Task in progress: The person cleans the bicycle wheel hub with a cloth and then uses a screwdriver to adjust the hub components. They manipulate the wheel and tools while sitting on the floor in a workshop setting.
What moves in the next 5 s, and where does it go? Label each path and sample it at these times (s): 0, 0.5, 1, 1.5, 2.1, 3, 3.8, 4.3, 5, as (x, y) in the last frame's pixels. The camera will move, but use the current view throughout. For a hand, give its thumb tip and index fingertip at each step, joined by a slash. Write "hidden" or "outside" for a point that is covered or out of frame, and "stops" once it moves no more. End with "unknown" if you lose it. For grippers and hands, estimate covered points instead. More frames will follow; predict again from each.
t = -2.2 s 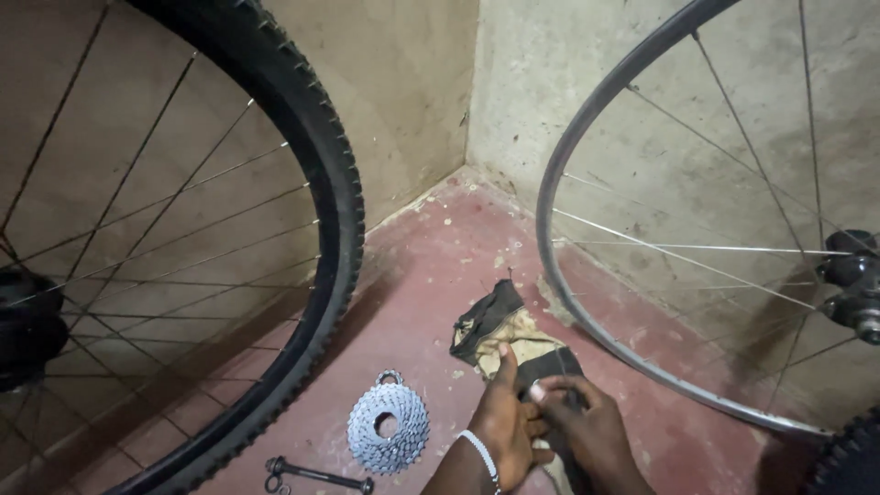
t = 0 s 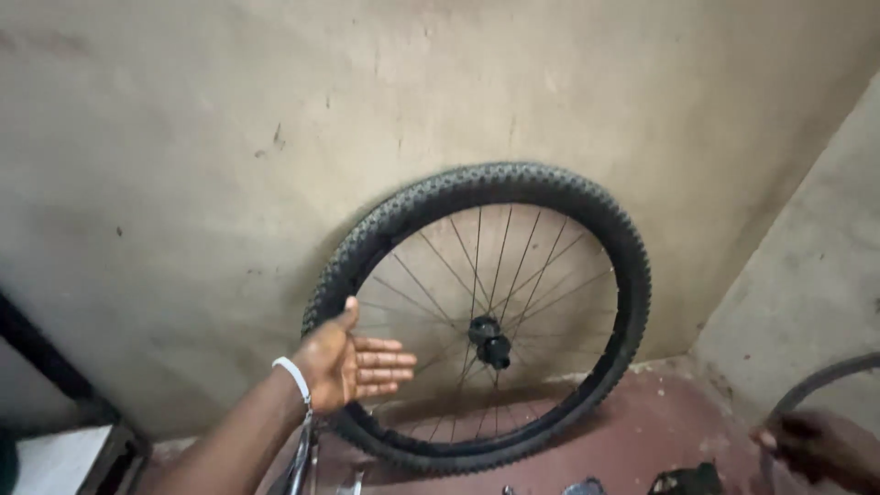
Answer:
black bicycle wheel with knobby tire: (481, 327) (481, 327) (481, 327) (481, 327) (472, 315) (498, 342) outside outside outside
magenta cloth: hidden hidden (505, 475) (501, 406) hidden hidden outside stops
left hand: (349, 295)/(397, 344) (431, 330)/(455, 384) (442, 333)/(484, 383) (446, 341)/(496, 379) (333, 282)/(318, 270) (306, 363)/(333, 302) outside unknown
right hand: (753, 430)/(763, 437) outside (527, 444)/(528, 465) (507, 404)/(499, 376) (606, 397)/(611, 404) (795, 282)/(751, 324) outside unknown

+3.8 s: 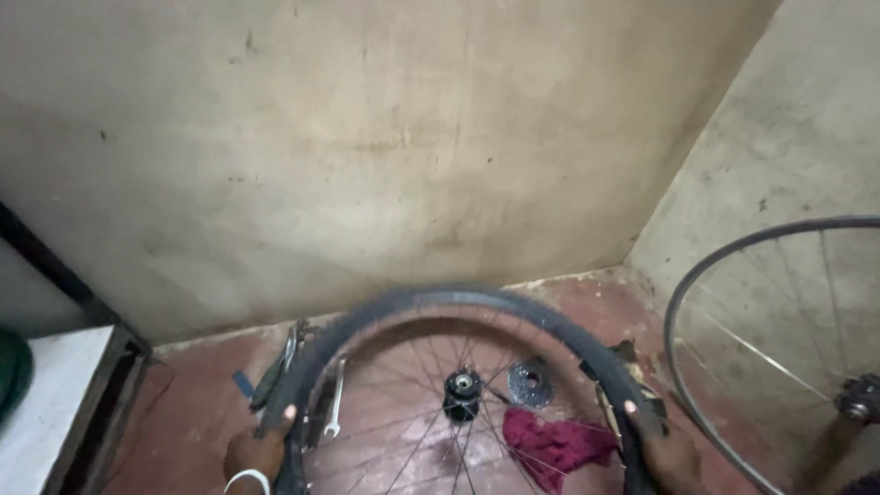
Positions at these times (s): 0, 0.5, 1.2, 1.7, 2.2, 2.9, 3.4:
black bicycle wheel with knobby tire: (462, 410) (460, 402) (458, 393) (461, 393) (456, 403) (461, 378) (458, 391)

